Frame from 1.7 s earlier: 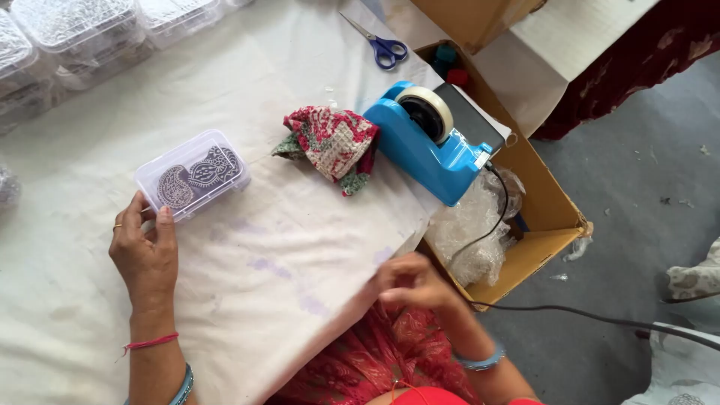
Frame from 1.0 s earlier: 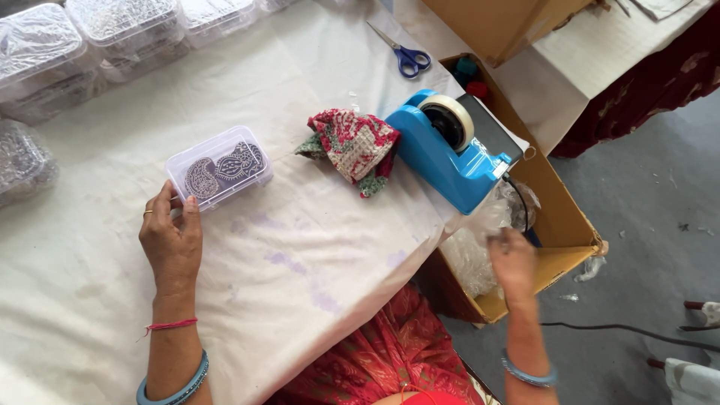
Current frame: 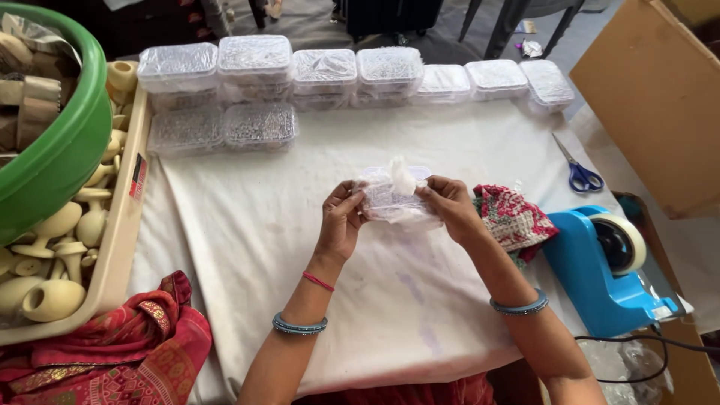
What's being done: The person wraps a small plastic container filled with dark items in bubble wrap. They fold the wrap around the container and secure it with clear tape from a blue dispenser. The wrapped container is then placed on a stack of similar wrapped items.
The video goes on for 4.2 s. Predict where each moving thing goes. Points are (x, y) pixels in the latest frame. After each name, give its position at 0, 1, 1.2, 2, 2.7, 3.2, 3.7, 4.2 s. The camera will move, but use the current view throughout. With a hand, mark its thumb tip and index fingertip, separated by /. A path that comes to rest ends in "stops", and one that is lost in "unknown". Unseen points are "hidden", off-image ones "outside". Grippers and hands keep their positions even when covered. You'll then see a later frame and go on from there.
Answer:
clear plastic wrap sheet: (397, 197) (390, 206) (395, 208) (388, 209) (399, 201) (402, 197) (375, 193) (378, 193)
left hand: (361, 193)/(367, 185) (353, 195)/(352, 171) (345, 189)/(340, 160) (328, 174)/(330, 176) (421, 237)/(401, 195) (370, 204)/(389, 191) (328, 207)/(345, 182) (378, 207)/(379, 176)
right hand: (417, 191)/(415, 195) (426, 171)/(425, 187) (425, 171)/(425, 186) (421, 198)/(422, 195) (434, 167)/(432, 171) (435, 164)/(431, 174) (408, 201)/(400, 180) (400, 195)/(395, 187)

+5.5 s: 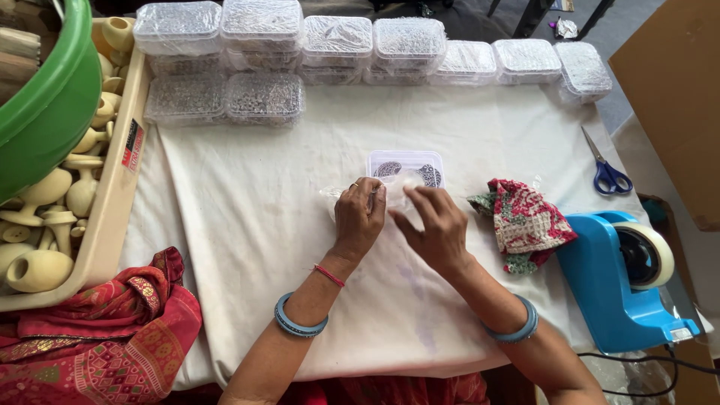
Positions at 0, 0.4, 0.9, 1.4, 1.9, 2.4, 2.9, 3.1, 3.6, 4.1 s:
clear plastic wrap sheet: (385, 191) (378, 189) (383, 189) (388, 193) (378, 188) (418, 173) (426, 153) (414, 179) (411, 190) (410, 183)
left hand: (380, 189)/(376, 191) (391, 194)/(392, 195) (396, 194)/(393, 198) (410, 207)/(399, 196) (393, 201)/(393, 194) (392, 194)/(396, 182) (369, 159)/(372, 154) (376, 209)/(379, 193) (389, 189)/(377, 168) (365, 142)/(356, 144)
right hand: (391, 212)/(406, 192) (403, 197)/(407, 185) (420, 183)/(423, 183) (437, 187)/(435, 182) (412, 200)/(407, 187) (470, 153)/(468, 148) (480, 159)/(478, 155) (477, 173)/(463, 169) (451, 180)/(452, 161) (451, 169)/(454, 167)

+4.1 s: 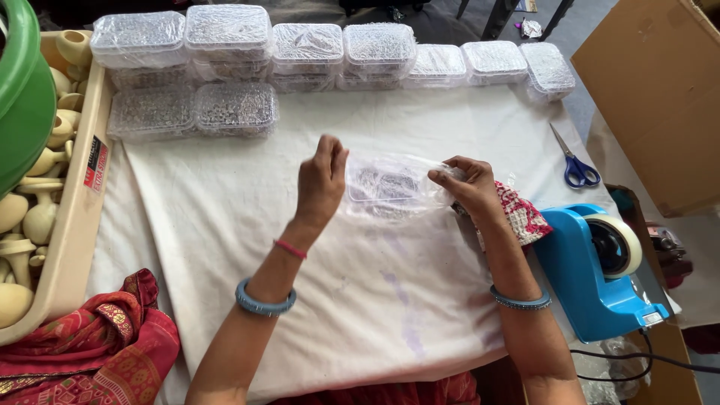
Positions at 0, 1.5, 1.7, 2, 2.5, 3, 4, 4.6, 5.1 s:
left hand: (346, 149)/(338, 152) (332, 170)/(330, 151) (359, 200)/(358, 173) (341, 218)/(346, 217) (376, 225)/(358, 217) (415, 205)/(420, 170) (412, 198)/(420, 174) (411, 200)/(421, 172) (427, 190)/(433, 163)
right hand: (432, 173)/(436, 171) (435, 187)/(427, 169) (432, 186)/(426, 171) (434, 185)/(431, 170) (436, 180)/(434, 177) (453, 167)/(448, 160) (466, 167)/(459, 159) (449, 190)/(447, 174) (450, 174)/(446, 171)

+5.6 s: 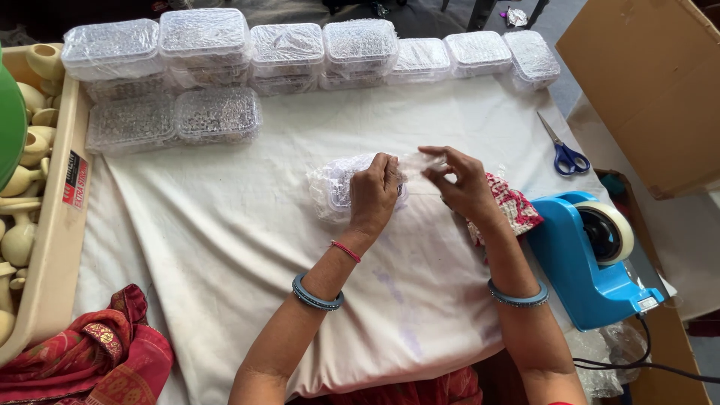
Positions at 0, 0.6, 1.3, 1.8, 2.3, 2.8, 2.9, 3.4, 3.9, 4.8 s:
clear plastic wrap sheet: (377, 180) (382, 184) (386, 178) (377, 182) (389, 181) (379, 188) (378, 189) (384, 196) (384, 203) (379, 191)
left hand: (396, 156)/(391, 171) (403, 166)/(400, 164) (397, 165)/(390, 183) (402, 165)/(391, 178) (405, 183)/(397, 189) (419, 216)/(420, 186) (415, 222)/(419, 191) (362, 225)/(343, 156) (350, 230)/(323, 152) (330, 171)/(327, 158)
right hand: (423, 177)/(422, 158) (442, 156)/(437, 151) (449, 149)/(446, 151) (417, 174)/(421, 155) (470, 138)/(462, 155) (416, 197)/(413, 160) (414, 229)/(402, 166) (416, 193)/(411, 157) (432, 217)/(422, 159) (433, 169)/(417, 163)

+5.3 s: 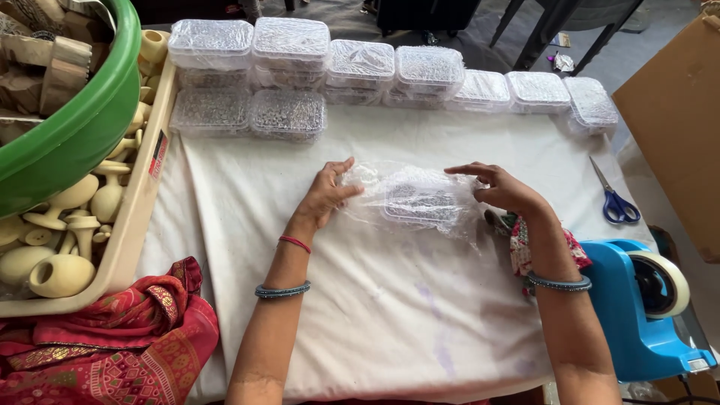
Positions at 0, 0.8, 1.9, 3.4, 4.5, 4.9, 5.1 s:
clear plastic wrap sheet: (411, 200) (399, 193) (412, 205) (423, 192) stops
left hand: (362, 184)/(354, 158) (362, 187)/(345, 157) (368, 169)/(355, 199) (437, 233)/(440, 203) (430, 231)/(441, 203) (428, 228)/(441, 202) (434, 231)/(442, 203)
right hand: (482, 199)/(447, 172) (419, 220)/(439, 170) (463, 182)/(455, 193) (492, 178)/(491, 169) (493, 184)/(493, 183) (507, 175)/(505, 177) (493, 172)/(500, 179)

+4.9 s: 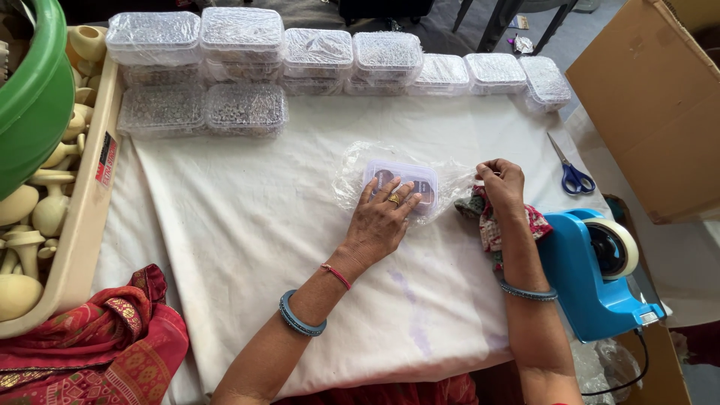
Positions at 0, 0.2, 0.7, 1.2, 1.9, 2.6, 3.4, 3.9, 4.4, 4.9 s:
clear plastic wrap sheet: (402, 183) (403, 184) (400, 184) (401, 184) (399, 186) (389, 186) (392, 190) (392, 189) (386, 193) (386, 191)
red, white and green patterned cloth: (509, 224) (509, 224) (509, 224) (509, 224) (509, 224) (509, 224) (523, 248) stops
left hand: (406, 222)/(417, 196) (412, 225)/(419, 196) (446, 187)/(442, 182) (440, 185)/(434, 185) (440, 182)/(437, 167) (437, 166)/(437, 150) (422, 164)/(433, 142) (412, 154)/(420, 140) (409, 199)/(408, 175) (410, 197)/(407, 174)
right hand: (480, 165)/(479, 166) (467, 163)/(474, 168) (470, 164)/(471, 165) (486, 159)/(485, 159) (464, 168)/(466, 159) (445, 193)/(432, 178) (468, 216)/(462, 201) (430, 198)/(420, 184) (426, 202)/(411, 187) (440, 233)/(436, 220)

